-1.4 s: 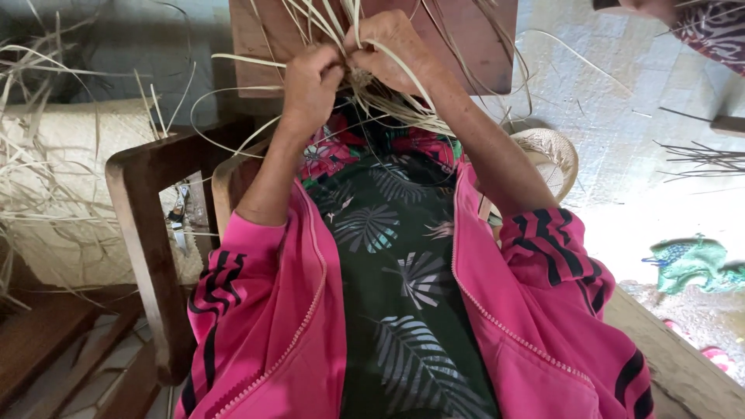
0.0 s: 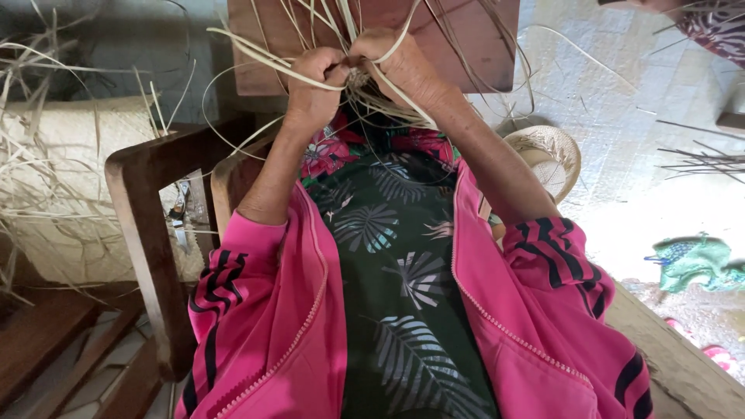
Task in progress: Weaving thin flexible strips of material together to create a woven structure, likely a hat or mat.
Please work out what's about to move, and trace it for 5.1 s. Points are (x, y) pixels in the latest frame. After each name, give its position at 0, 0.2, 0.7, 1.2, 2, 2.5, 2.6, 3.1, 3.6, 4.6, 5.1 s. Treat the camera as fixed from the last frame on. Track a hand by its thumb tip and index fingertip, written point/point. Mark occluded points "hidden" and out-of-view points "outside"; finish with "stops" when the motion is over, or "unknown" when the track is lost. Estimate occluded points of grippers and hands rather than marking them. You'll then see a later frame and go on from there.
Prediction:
partly woven bundle of pale straw strips: (356, 78) (354, 76) (357, 84) (357, 80) (337, 72) (357, 59) (360, 56) (366, 64) (365, 61) (368, 57) (356, 102)
left hand: (346, 65)/(334, 79) (350, 70)/(352, 68) (348, 70)/(337, 87) (350, 75)/(342, 79) (350, 59)/(342, 66) (339, 57)/(349, 58) (345, 49)/(345, 62) (354, 48)/(344, 65) (356, 54)/(341, 65) (309, 63)/(315, 85) unknown
right hand: (363, 57)/(355, 64) (352, 59)/(356, 58) (362, 68)/(357, 75) (359, 48)/(354, 55) (333, 78)/(339, 71) (382, 64)/(372, 59) (435, 44)/(421, 53) (384, 138)/(362, 116) (365, 81)/(397, 31) (382, 86)/(376, 73) (368, 129)/(361, 122)

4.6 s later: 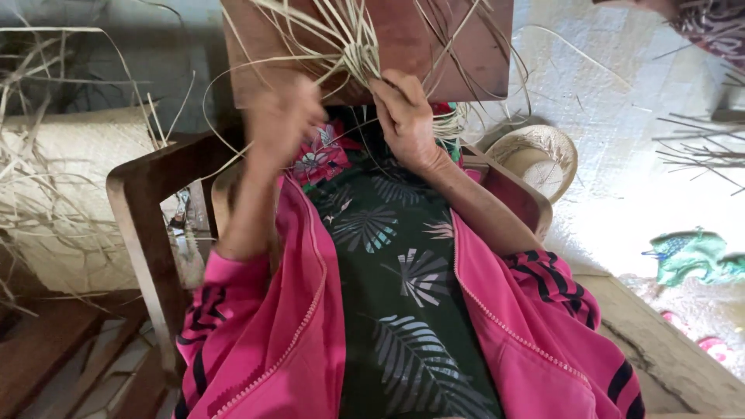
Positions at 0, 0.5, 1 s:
partly woven bundle of pale straw strips: (363, 65) (353, 109) (348, 77)
right hand: (378, 93)/(371, 80) (365, 136)/(359, 129) (361, 108)/(353, 97)

